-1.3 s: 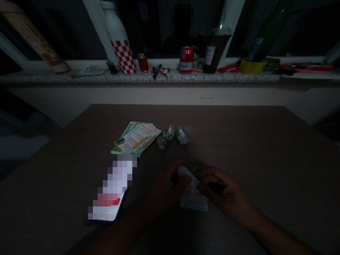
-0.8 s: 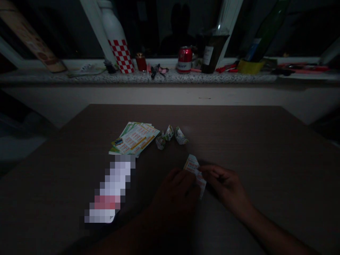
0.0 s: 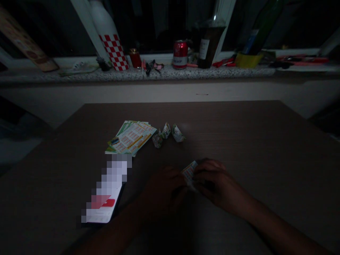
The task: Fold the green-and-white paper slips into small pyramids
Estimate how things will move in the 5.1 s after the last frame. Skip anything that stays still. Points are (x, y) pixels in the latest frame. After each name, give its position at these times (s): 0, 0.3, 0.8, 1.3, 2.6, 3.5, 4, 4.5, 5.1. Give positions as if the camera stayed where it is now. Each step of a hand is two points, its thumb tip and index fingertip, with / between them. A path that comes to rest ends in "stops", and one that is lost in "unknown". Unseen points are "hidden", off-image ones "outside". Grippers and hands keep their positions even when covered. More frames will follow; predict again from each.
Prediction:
green-and-white folded paper slip: (190, 175) (191, 176) (190, 175) (189, 175) (191, 182) (201, 184) (192, 183) stops
left hand: (186, 190)/(187, 192) (185, 181)/(183, 185) (183, 179)/(182, 182) (188, 185)/(182, 181) (186, 186)/(188, 187) (178, 180)/(181, 178) (189, 198)/(191, 189) (189, 195)/(192, 191) (186, 186)/(187, 186)
right hand: (198, 187)/(193, 184) (200, 186)/(193, 186) (196, 187)/(194, 187) (198, 187)/(186, 180) (199, 186)/(195, 186) (203, 170)/(201, 171) (199, 192)/(195, 189) (201, 192)/(196, 193) (197, 185)/(196, 188)

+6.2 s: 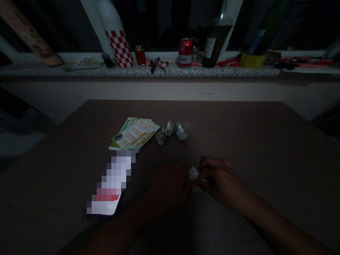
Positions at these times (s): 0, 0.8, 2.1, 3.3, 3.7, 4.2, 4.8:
left hand: (193, 185)/(188, 181) (180, 182)/(174, 184) (187, 180)/(184, 179) (192, 184)/(190, 175) (192, 182)/(187, 178) (189, 182)/(182, 178) (187, 177)/(181, 170)
right hand: (197, 183)/(200, 184) (213, 182)/(217, 186) (200, 182)/(197, 173) (201, 186)/(195, 170) (203, 185)/(207, 180) (212, 185)/(198, 173) (200, 179)/(199, 170)

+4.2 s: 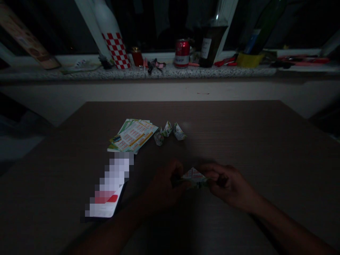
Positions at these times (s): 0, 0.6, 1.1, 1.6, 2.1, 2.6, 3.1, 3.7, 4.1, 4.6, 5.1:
green-and-white folded paper slip: (194, 178) (197, 175) (202, 173) (201, 173) (200, 173) (192, 174) (190, 175) (192, 176) (195, 185) (197, 186) (190, 169)
left hand: (188, 182)/(180, 178) (186, 178)/(179, 171) (182, 172)/(181, 172) (185, 173)/(187, 175) (186, 175)/(182, 185) (191, 177)/(195, 174) (190, 176)/(193, 176) (190, 177)/(185, 156) (191, 182)/(190, 160) (189, 188)/(192, 171) (176, 173)/(179, 165)
right hand: (210, 185)/(196, 173) (198, 179)/(197, 170) (204, 176)/(204, 168) (202, 177)/(203, 168) (202, 175)/(205, 165) (201, 177)/(202, 166) (204, 172)/(200, 173) (206, 172)/(216, 189) (201, 179)/(192, 170) (199, 173)/(191, 172) (200, 186)/(198, 171)

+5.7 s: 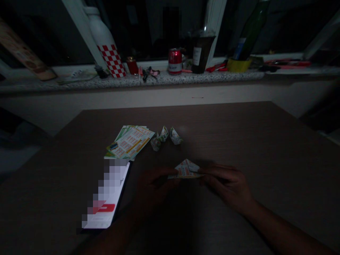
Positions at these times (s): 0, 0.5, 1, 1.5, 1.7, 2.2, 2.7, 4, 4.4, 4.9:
green-and-white folded paper slip: (187, 171) (190, 168) (191, 169) (192, 169) (188, 172) (186, 172) (187, 171) (189, 161) (190, 164) (188, 165)
left hand: (175, 179)/(177, 174) (178, 178)/(182, 177) (179, 175)/(180, 177) (180, 176)/(176, 174) (189, 183)/(179, 164) (187, 180)/(181, 159) (178, 180)/(176, 151) (173, 167)/(172, 163) (177, 169)/(177, 169) (176, 170)/(178, 163)
right hand: (204, 177)/(197, 173) (206, 176)/(202, 176) (203, 173)/(206, 181) (204, 170)/(218, 180) (201, 173)/(218, 181) (195, 177)/(202, 166) (205, 170)/(207, 164) (199, 168)/(198, 162) (201, 168)/(201, 169) (202, 167)/(199, 165)

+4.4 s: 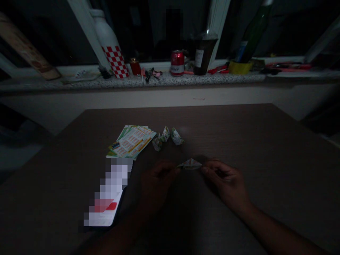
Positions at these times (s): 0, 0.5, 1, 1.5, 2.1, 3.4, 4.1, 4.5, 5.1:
green-and-white folded paper slip: (191, 164) (189, 165) (189, 171) (195, 176) (202, 189) (193, 180) (190, 191) (191, 192) (190, 184)
left hand: (179, 169)/(178, 169) (177, 170)/(179, 163) (185, 176)/(184, 171) (192, 187)/(192, 176) (193, 188)/(195, 187) (185, 182)/(184, 172) (187, 182)/(180, 191) (185, 183)/(180, 197) (183, 175)/(178, 192)
right hand: (202, 168)/(202, 169) (203, 167)/(200, 165) (194, 176)/(193, 169) (199, 179)/(195, 175) (195, 188)/(197, 183) (195, 183)/(199, 179) (192, 187)/(194, 191) (192, 193)/(193, 190) (191, 193)/(187, 188)

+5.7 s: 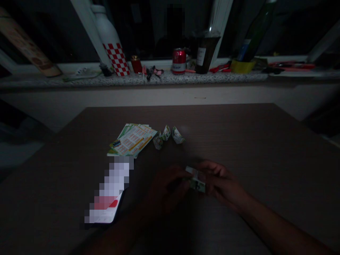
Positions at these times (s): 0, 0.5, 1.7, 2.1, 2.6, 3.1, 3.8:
green-and-white folded paper slip: (195, 180) (194, 184) (191, 177) (191, 173) (190, 169) (196, 178) (193, 175)
left hand: (190, 185)/(193, 175) (189, 181)/(190, 188) (187, 177)/(188, 181) (186, 175)/(184, 180) (186, 176)/(182, 181) (186, 181)/(187, 169) (182, 177)/(185, 177)
right hand: (201, 176)/(198, 171) (198, 179)/(195, 179) (197, 174)/(197, 173) (193, 177)/(197, 180) (191, 180)/(191, 176) (206, 175)/(207, 166) (202, 173)/(203, 180)

